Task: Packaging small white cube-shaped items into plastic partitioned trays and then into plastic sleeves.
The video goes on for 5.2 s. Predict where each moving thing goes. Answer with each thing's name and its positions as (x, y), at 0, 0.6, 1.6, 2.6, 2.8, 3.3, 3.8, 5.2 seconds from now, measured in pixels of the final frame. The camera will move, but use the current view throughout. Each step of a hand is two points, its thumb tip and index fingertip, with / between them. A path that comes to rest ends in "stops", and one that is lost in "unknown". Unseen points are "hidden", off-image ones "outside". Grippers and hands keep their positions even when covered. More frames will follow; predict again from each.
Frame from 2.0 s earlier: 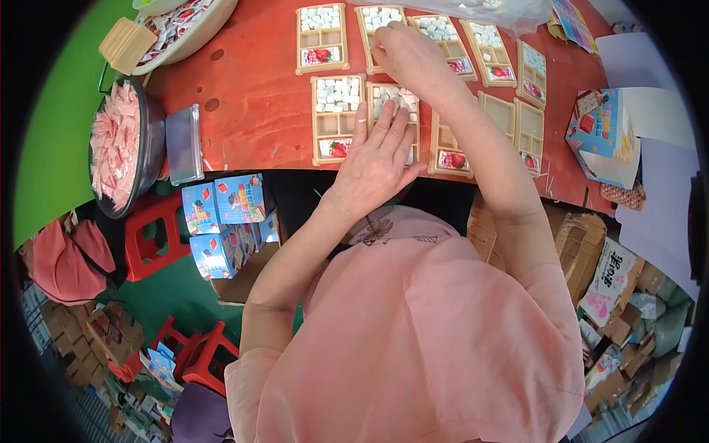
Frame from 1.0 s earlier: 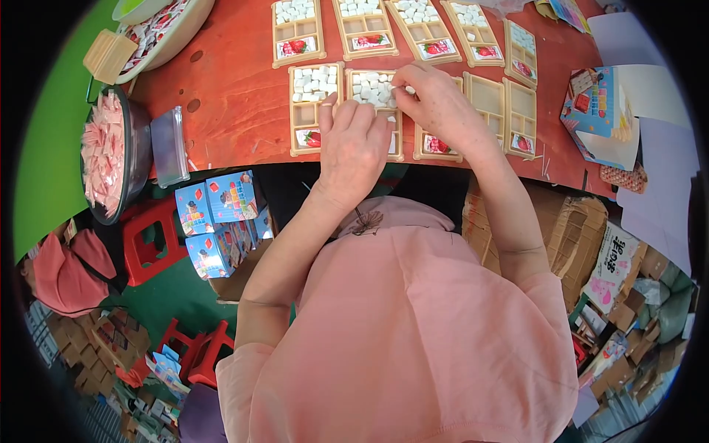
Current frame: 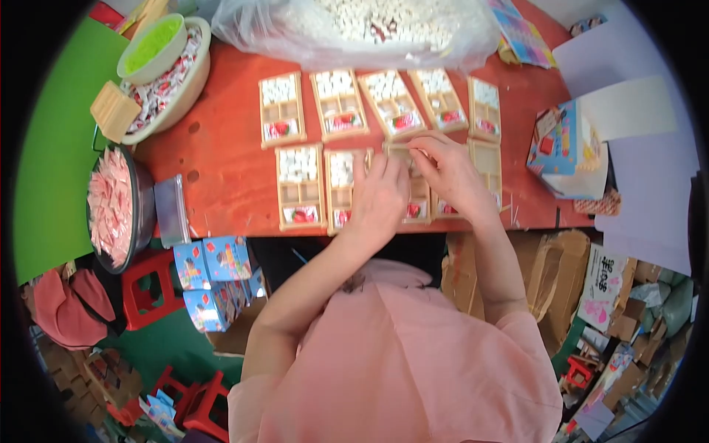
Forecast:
handful of white cubes: hidden (359, 27) (407, 167) stops
small white cube: hidden hidden (402, 140) (402, 140) (402, 140) (402, 141) (431, 174) hidden
left hand: (402, 181)/(402, 169) (404, 203)/(402, 185) (404, 206)/(397, 183) (419, 217)/(414, 192) (422, 220)/(416, 192) (420, 220)/(414, 190) (409, 222)/(404, 198) (434, 221)/(422, 176)
right hand: (416, 149)/(416, 143) (355, 30)/(358, 20) (409, 173)/(399, 155) (429, 160)/(428, 156) (421, 165)/(420, 158) (410, 139)/(410, 132) (439, 172)/(441, 167) (447, 162)/(449, 152)

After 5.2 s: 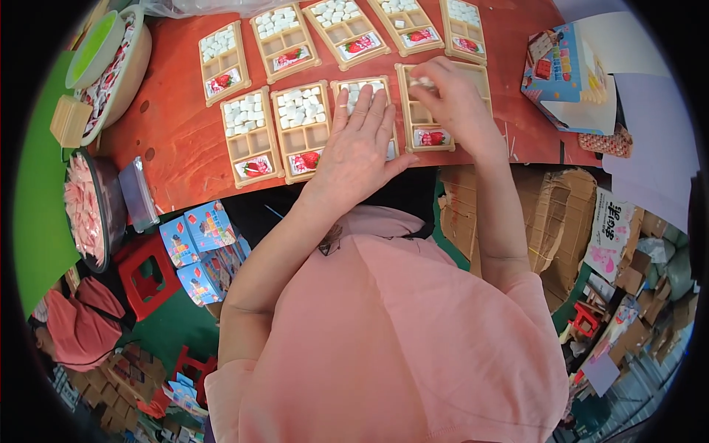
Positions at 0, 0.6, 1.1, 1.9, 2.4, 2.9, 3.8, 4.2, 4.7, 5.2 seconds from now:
handful of white cubes: hidden hidden hidden (432, 65) (436, 72) (432, 86) stops
left hand: (410, 157)/(388, 106) (405, 158)/(391, 115) (412, 173)/(403, 138) (407, 155)/(394, 112) (427, 141)/(418, 101) (438, 143)/(429, 104) (446, 135)/(441, 105) (399, 88)/(405, 72) (405, 90)/(413, 81) (355, 73)/(361, 67)
right hand: (418, 87)/(420, 76) outside outside (419, 79)/(421, 70) (430, 88)/(431, 64) (443, 76)/(442, 70) (439, 56)/(436, 48) (435, 81)/(435, 77) (457, 72)/(458, 70) (450, 71)/(454, 68)

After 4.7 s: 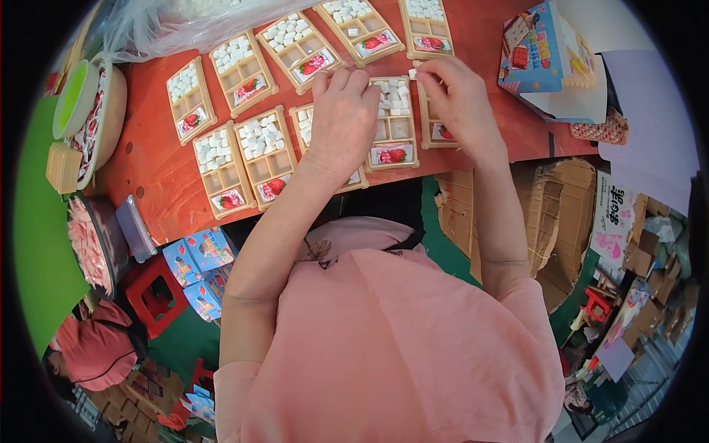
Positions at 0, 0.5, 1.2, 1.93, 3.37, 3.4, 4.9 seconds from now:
left hand: (368, 102)/(375, 90) (311, 94)/(316, 86) (287, 116)/(292, 104) (347, 108)/(350, 95) (302, 145)/(293, 136) (302, 146)/(294, 137) (339, 168)/(336, 157)
right hand: (421, 74)/(423, 71) (415, 74)/(418, 70) (356, 105)/(355, 100) (402, 87)/(404, 83) (330, 121)/(332, 111) (331, 120)/(334, 110) (405, 96)/(399, 83)

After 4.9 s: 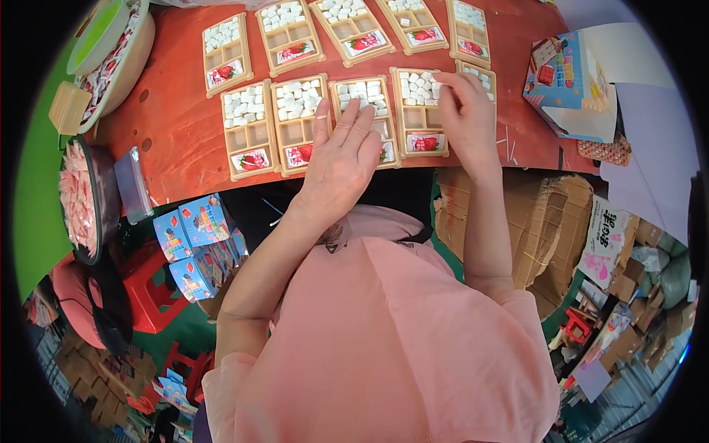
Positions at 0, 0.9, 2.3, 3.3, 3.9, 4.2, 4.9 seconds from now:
handful of white cubes: hidden hidden hidden outside outside (496, 82) (476, 82)
left hand: (372, 148)/(373, 135) (334, 166)/(330, 157) (371, 100)/(368, 87) (331, 88)/(328, 74) (357, 84)/(354, 70) (444, 122)/(447, 110) (474, 125)/(482, 100)
right hand: (446, 91)/(442, 78) (365, 108)/(363, 102) (421, 79)/(415, 63) outside outside (485, 86)/(483, 78) (499, 89)/(495, 79)

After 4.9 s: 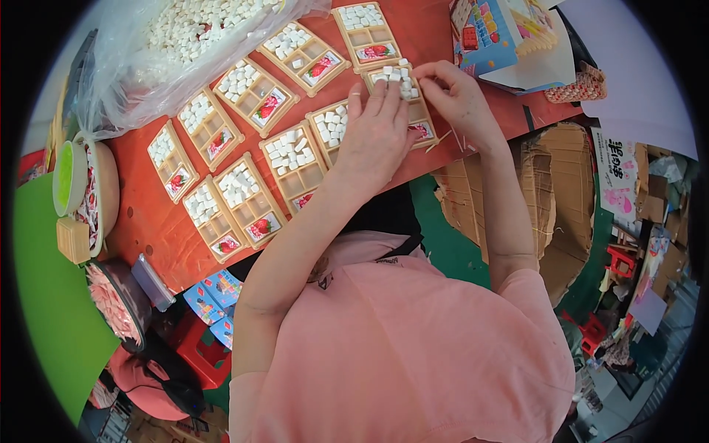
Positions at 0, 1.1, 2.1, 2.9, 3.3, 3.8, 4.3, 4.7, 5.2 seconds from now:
left hand: (411, 130)/(408, 101) (397, 141)/(385, 116) (397, 142)/(388, 121) (414, 153)/(400, 121) (428, 153)/(403, 107) (422, 149)/(401, 108) (423, 152)/(402, 108) (398, 172)/(371, 138) (321, 89)/(296, 72)
right hand: (424, 78)/(417, 69) (403, 82)/(398, 75) (407, 87)/(407, 82) (422, 79)/(413, 72) (406, 93)/(405, 88) (403, 88)/(402, 81) (408, 77)/(403, 72) (311, 21)/(304, 13) (320, 22)/(311, 16)

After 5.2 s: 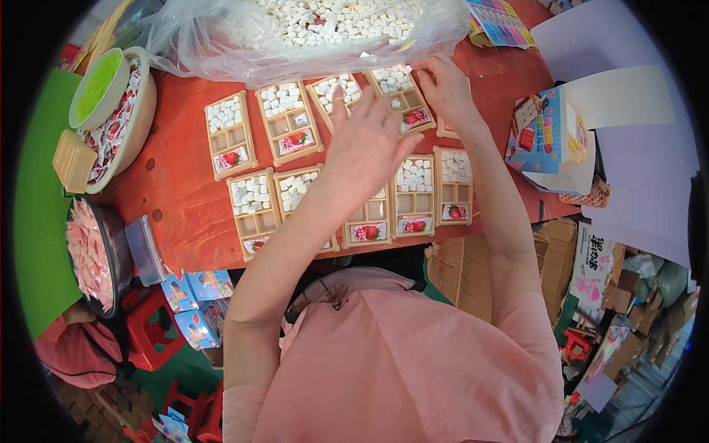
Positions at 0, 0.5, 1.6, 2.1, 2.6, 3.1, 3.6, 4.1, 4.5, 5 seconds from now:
left hand: (413, 138)/(395, 112) (423, 159)/(408, 130) (333, 222)/(323, 201) (239, 222)/(234, 207) (253, 223)/(238, 207) (252, 221)/(241, 210) (255, 221)/(242, 210) (253, 221)/(242, 209) (248, 223)/(241, 211) (270, 221)/(257, 197)
right hand: (419, 73)/(414, 64) (422, 76)/(416, 69) (359, 94)/(363, 90) (286, 81)/(294, 77) (295, 80)/(302, 77) (269, 103)/(267, 97) (312, 90)/(317, 86) (306, 101)/(294, 89) (286, 113)/(281, 97) (288, 183)/(289, 141)

